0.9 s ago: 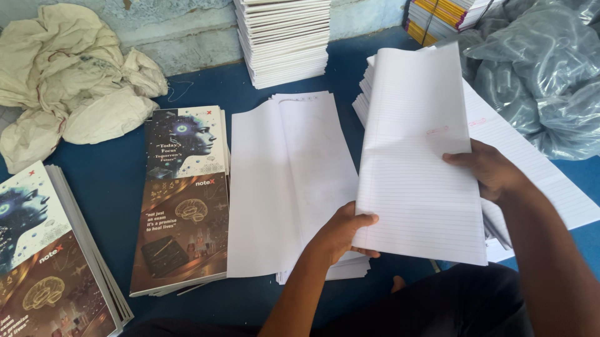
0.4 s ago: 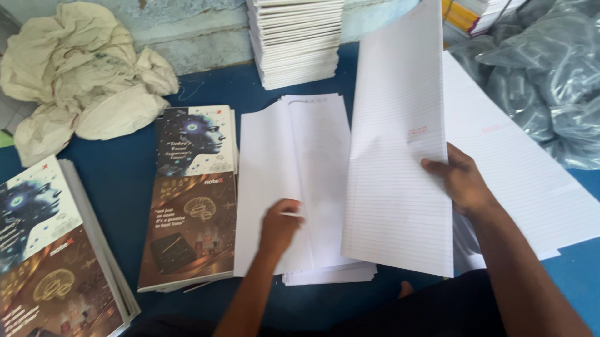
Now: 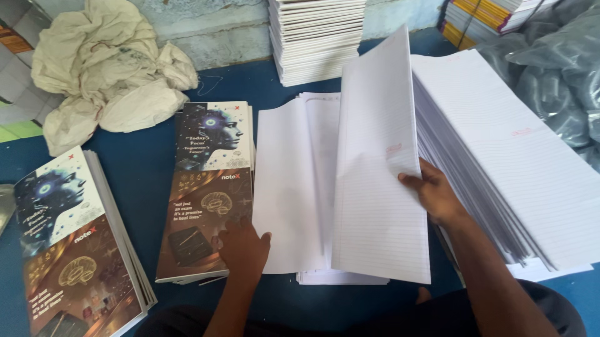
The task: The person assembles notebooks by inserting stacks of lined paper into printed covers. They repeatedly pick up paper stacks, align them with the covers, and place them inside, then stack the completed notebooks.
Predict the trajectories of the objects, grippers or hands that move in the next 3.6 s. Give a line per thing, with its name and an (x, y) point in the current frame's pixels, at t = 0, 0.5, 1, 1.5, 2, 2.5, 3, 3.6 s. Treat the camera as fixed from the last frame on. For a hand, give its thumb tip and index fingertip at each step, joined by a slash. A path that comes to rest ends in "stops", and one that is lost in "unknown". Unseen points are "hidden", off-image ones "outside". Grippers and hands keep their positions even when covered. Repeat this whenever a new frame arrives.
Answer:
folded bundle of lined paper: (379, 168) (366, 177) (365, 176) (354, 188) (358, 187) hidden hidden hidden
folded white index sheet: (300, 187) (296, 190) (294, 191) (294, 188) (321, 173) (345, 175) (347, 151) (348, 153)
left hand: (268, 236)/(243, 223) (255, 251)/(234, 233) (250, 234)/(248, 221) (273, 232)/(276, 220) (304, 210)/(325, 223) (302, 178)/(305, 185) (301, 148)/(310, 155) (303, 148)/(312, 153)
right hand: (403, 176)/(404, 158) (387, 186)/(388, 173) (384, 180)/(384, 167) (371, 191)/(371, 176) (368, 193)/(366, 183) (373, 195)/(367, 182) (379, 189)/(369, 183) (376, 193)/(371, 181)

